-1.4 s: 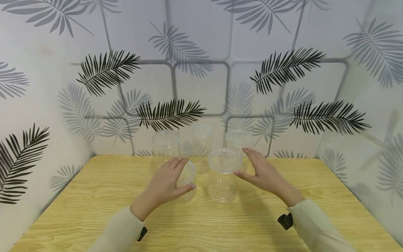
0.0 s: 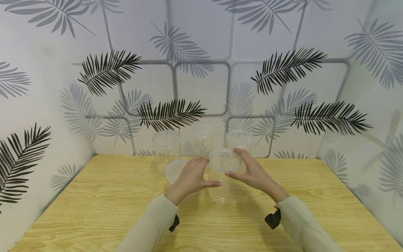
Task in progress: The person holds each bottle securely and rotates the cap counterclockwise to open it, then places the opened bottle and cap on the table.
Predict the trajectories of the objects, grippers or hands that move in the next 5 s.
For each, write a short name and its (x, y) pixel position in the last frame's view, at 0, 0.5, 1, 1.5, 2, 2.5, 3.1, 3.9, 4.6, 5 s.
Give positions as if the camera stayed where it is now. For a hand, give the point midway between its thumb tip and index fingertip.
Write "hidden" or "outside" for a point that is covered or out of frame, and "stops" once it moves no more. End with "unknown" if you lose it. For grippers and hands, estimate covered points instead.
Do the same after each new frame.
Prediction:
tall clear plastic jar: (224, 181) (226, 179) (230, 173) (229, 174) (228, 177) (228, 179) stops
clear round jar lid: (225, 160) (230, 155) (234, 149) (233, 149) (234, 151) (235, 154) (236, 155) (234, 152) stops
left hand: (216, 167) (221, 162) (226, 158) (228, 161) (229, 163) stops
right hand: (229, 158) (233, 154) (238, 147) (237, 147) (238, 149) stops

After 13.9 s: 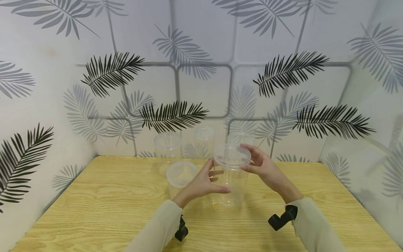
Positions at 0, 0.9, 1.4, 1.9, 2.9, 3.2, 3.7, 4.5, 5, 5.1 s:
tall clear plastic jar: (229, 183) (230, 183) (230, 184) (230, 183) (230, 184) (230, 184) (229, 179) (211, 152) (196, 146) (192, 144)
clear round jar lid: (232, 155) (232, 155) (233, 156) (232, 154) (233, 156) (234, 155) (245, 144) (274, 140) (279, 152) (280, 153)
left hand: (226, 168) (226, 168) (226, 168) (226, 167) (226, 168) (226, 169) (225, 169) (210, 151) (195, 143) (191, 141)
right hand: (239, 153) (239, 153) (239, 152) (240, 151) (238, 152) (238, 151) (247, 142) (270, 138) (275, 147) (276, 148)

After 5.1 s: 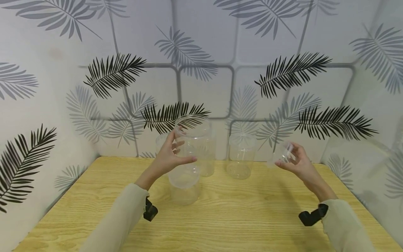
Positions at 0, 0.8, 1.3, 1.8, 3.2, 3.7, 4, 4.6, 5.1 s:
tall clear plastic jar: (193, 146) (155, 142) (133, 154) (123, 164) (119, 167) stops
clear round jar lid: (281, 155) (294, 167) (296, 174) (293, 178) (292, 184) stops
left hand: (192, 142) (157, 141) (137, 152) (125, 158) (121, 162) (114, 153) (115, 148) (134, 151) (151, 160)
right hand: (278, 149) (284, 157) (284, 166) (282, 171) (280, 174) (279, 159) (273, 151) (253, 149) (237, 155)

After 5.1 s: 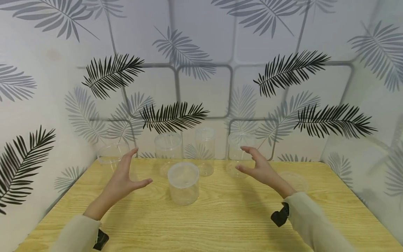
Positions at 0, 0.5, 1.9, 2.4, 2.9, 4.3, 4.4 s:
short frosted jar with lid: (183, 183) (183, 183) (184, 183) (184, 183) (192, 179) (210, 171) (210, 171)
left hand: (150, 161) (164, 171) (182, 177) (184, 177) (189, 173) (207, 164) (208, 164)
right hand: (236, 154) (221, 161) (193, 171) (194, 171) (202, 166) (216, 156) (216, 157)

